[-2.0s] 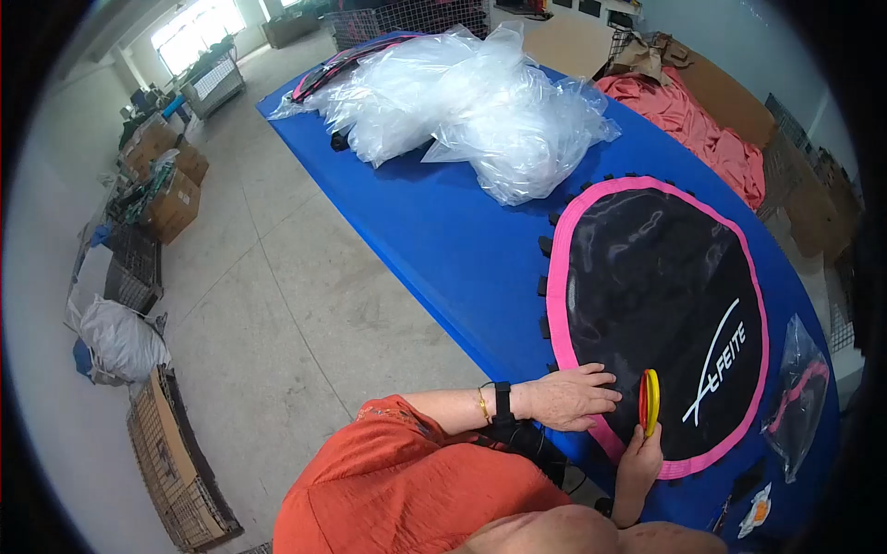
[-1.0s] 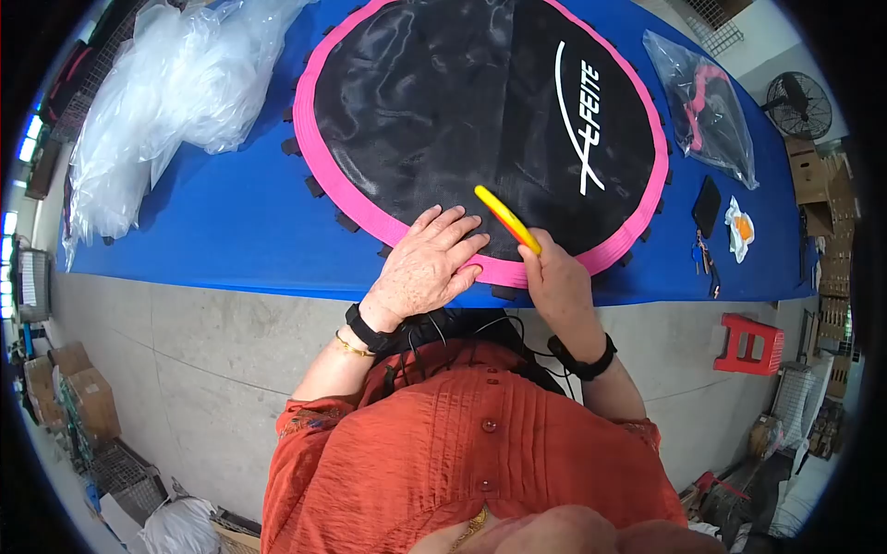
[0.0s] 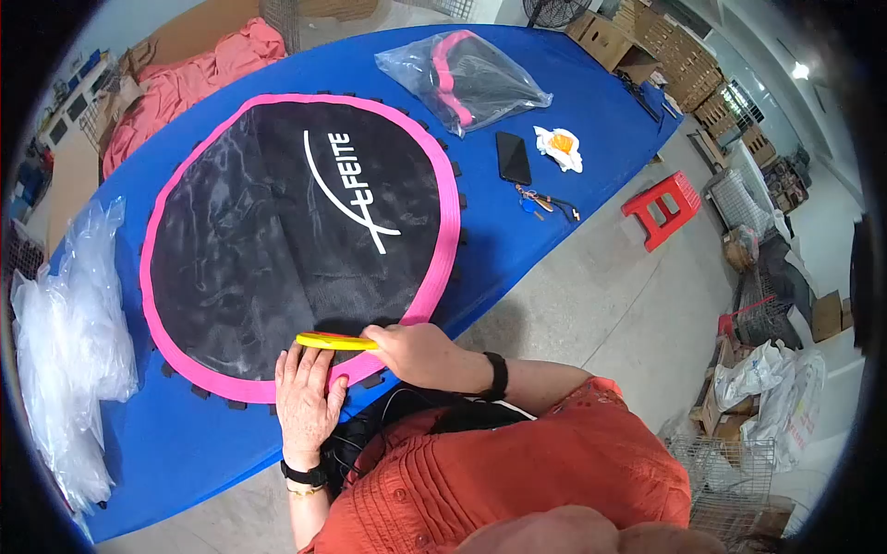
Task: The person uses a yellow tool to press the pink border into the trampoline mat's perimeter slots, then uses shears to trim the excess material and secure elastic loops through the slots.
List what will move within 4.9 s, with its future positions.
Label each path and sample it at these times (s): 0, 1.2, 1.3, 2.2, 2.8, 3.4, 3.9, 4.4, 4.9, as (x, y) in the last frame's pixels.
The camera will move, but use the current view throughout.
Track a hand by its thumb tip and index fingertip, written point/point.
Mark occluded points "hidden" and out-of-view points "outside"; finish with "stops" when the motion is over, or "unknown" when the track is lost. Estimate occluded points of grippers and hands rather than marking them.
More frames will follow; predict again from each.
yellow and red brush: (338, 342) (362, 339) (362, 339) (330, 340) (327, 335) (332, 337) (327, 322) (335, 330) (335, 317)
right hand: (373, 352)/(373, 341) (389, 348)/(389, 338) (390, 347)/(391, 338) (361, 348)/(358, 337) (353, 344)/(356, 334) (356, 348)/(354, 338) (353, 338)/(355, 325) (362, 345)/(369, 330) (356, 338)/(362, 326)

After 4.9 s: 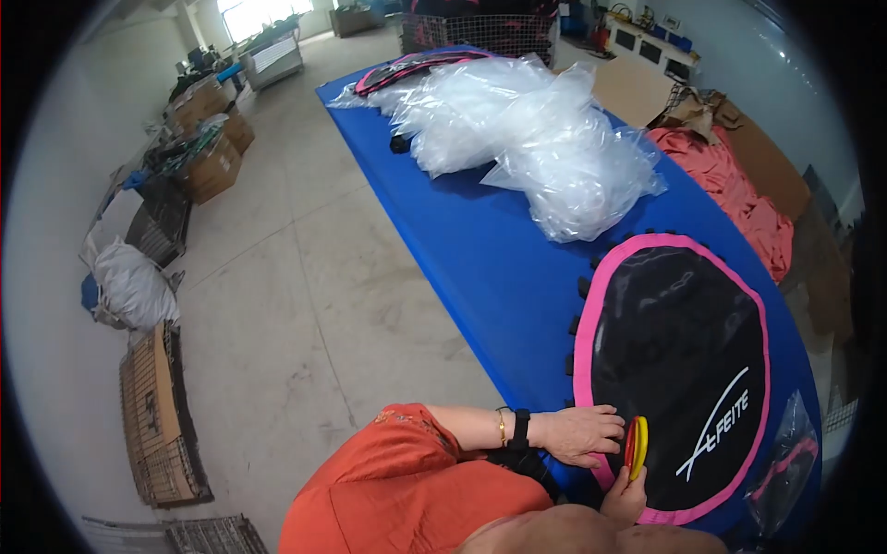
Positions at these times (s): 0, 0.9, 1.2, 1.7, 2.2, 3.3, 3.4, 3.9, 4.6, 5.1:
yellow and red brush: (638, 449) (620, 452) (624, 454) (644, 480) (655, 491) (639, 490) (639, 488) (638, 486) stops
right hand: (623, 469)/(628, 471) (613, 479)/(619, 478) (613, 481)/(623, 479) (631, 503)/(632, 509) (642, 510)/(649, 510) (630, 506)/(634, 505) (630, 505)/(635, 503) (628, 502)/(635, 499) stops

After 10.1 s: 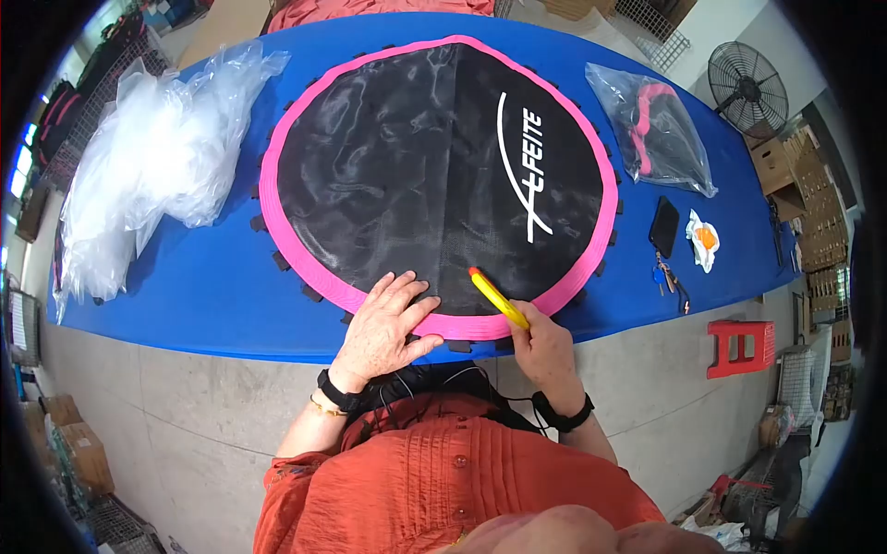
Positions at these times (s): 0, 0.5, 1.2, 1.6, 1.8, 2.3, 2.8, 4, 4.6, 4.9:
yellow and red brush: (499, 299) (499, 299) (498, 300) (498, 300) (497, 301) (497, 300) (496, 301) (451, 189) stops
right hand: (511, 322)/(514, 302) (510, 317)/(514, 303) (512, 321)/(514, 304) (511, 324)/(515, 301) (511, 324)/(514, 301) (512, 324)/(514, 301) (512, 324)/(512, 301) (463, 208)/(477, 210) (463, 217)/(477, 219) (462, 209)/(475, 211)

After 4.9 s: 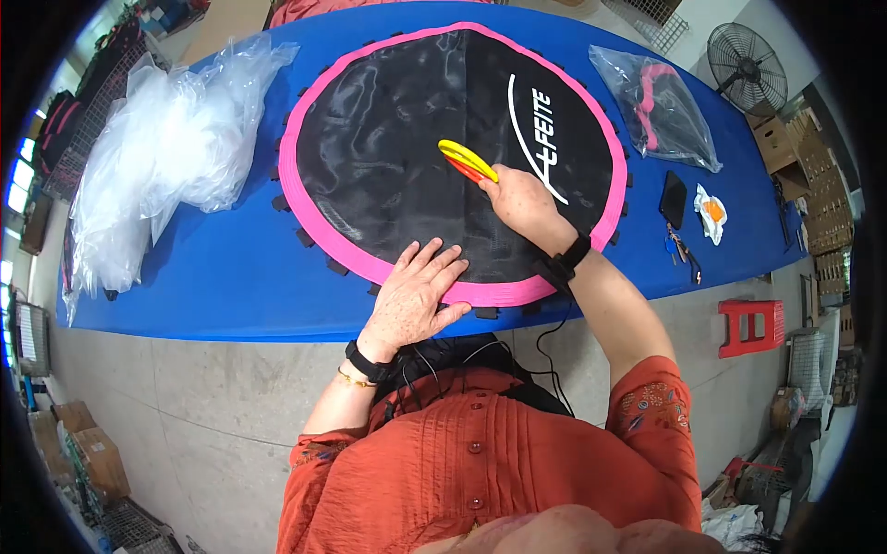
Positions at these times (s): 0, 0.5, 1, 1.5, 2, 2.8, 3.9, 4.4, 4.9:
yellow and red brush: (468, 162) (470, 179) (471, 178) (472, 193) (514, 256) (548, 270) (427, 255) (412, 244) (400, 242)
black trampoline mat with pink border: (460, 145) (460, 145) (460, 145) (460, 145) (460, 145) (456, 152) (440, 145) stops
left hand: (469, 307)/(462, 262) (469, 306)/(463, 261) (469, 307)/(463, 262) (468, 308)/(463, 262) (420, 278)/(411, 242) (316, 246)/(304, 239) (414, 292)/(411, 269) (415, 292)/(409, 262) (414, 290)/(408, 262)
right hand: (482, 181)/(493, 184) (483, 195)/(496, 196) (486, 196)/(499, 197) (484, 213)/(497, 215) (523, 275)/(528, 267) (553, 291)/(557, 284) (447, 268)/(441, 250) (431, 258)/(427, 240) (417, 256)/(413, 238)

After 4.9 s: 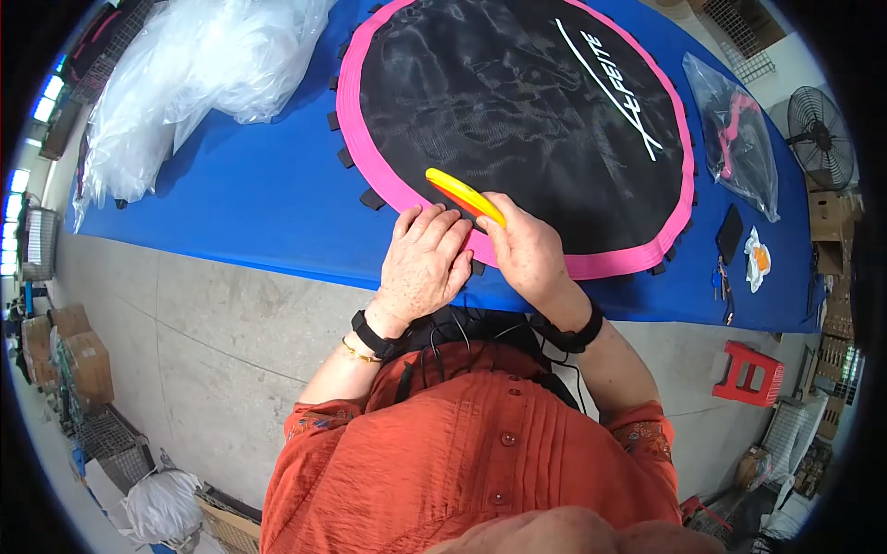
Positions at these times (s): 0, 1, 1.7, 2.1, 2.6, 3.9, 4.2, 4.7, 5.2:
yellow and red brush: (466, 198) (536, 233) (504, 216) (487, 209) (498, 219) (564, 201) (561, 211) (629, 206) (633, 206)
right hand: (482, 219)/(481, 198) (546, 253)/(548, 236) (520, 239)/(524, 225) (504, 229)/(507, 214) (514, 236)/(513, 221) (574, 224)/(577, 210) (575, 234)/(580, 215) (632, 229)/(639, 217) (635, 228)/(641, 220)

